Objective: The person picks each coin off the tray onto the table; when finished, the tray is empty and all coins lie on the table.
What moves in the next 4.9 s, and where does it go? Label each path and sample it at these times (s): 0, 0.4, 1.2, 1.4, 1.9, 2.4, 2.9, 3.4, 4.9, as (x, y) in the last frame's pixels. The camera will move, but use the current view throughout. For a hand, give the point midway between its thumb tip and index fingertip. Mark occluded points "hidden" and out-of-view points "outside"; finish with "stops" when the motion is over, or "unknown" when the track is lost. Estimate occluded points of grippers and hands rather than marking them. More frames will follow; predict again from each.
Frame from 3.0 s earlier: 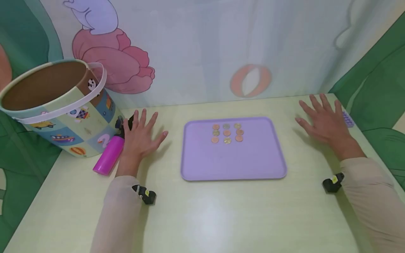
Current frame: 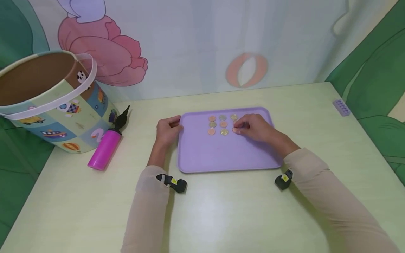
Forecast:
copper coin: (235, 130) (236, 130) (237, 130) (237, 130) (239, 128) (244, 122) (251, 115) (261, 110) (282, 112)
right hand: (233, 130) (234, 130) (233, 131) (234, 132) (235, 129) (241, 123) (247, 116) (257, 112) (275, 112)

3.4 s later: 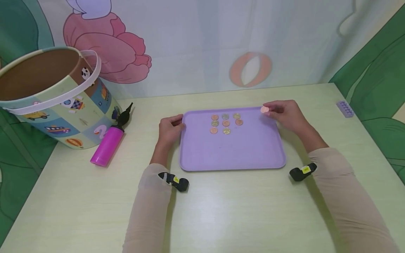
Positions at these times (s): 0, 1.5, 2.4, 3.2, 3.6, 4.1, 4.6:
copper coin: (265, 110) (285, 112) stops
right hand: (260, 112) (278, 113) (275, 113) (275, 111) (274, 112) (266, 112) (252, 116)

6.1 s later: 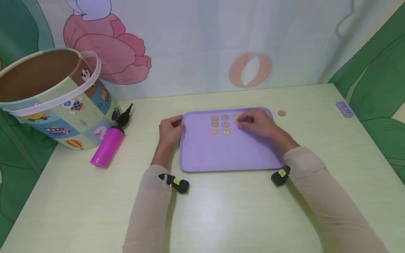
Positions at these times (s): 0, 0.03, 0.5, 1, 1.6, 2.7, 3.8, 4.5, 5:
copper coin: (238, 123) (238, 123) (238, 123) (238, 123) (238, 123) (240, 125) (255, 114) (271, 109) (285, 109)
right hand: (237, 123) (237, 123) (236, 123) (236, 124) (236, 124) (236, 125) (251, 115) (266, 111) (278, 109)

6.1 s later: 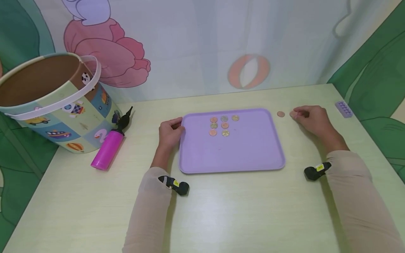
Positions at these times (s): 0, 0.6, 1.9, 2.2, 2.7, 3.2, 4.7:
right hand: (286, 113) (285, 112) (284, 114) (284, 114) (286, 110) (280, 101) (235, 117)

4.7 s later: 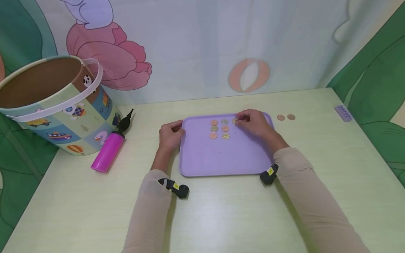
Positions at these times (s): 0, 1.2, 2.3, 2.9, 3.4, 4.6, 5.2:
gold coin: (235, 121) (235, 123) (235, 123) (236, 123) (237, 124) (241, 118) (260, 111)
right hand: (235, 120) (234, 123) (234, 123) (232, 124) (233, 124) (239, 119) (255, 113)

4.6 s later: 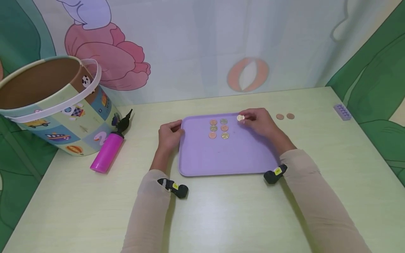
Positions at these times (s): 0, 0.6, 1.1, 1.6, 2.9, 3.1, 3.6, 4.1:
gold coin: (240, 117) (259, 110) (273, 108) (289, 109) (300, 115) stops
right hand: (238, 118) (254, 113) (267, 111) (281, 110) (294, 115) stops

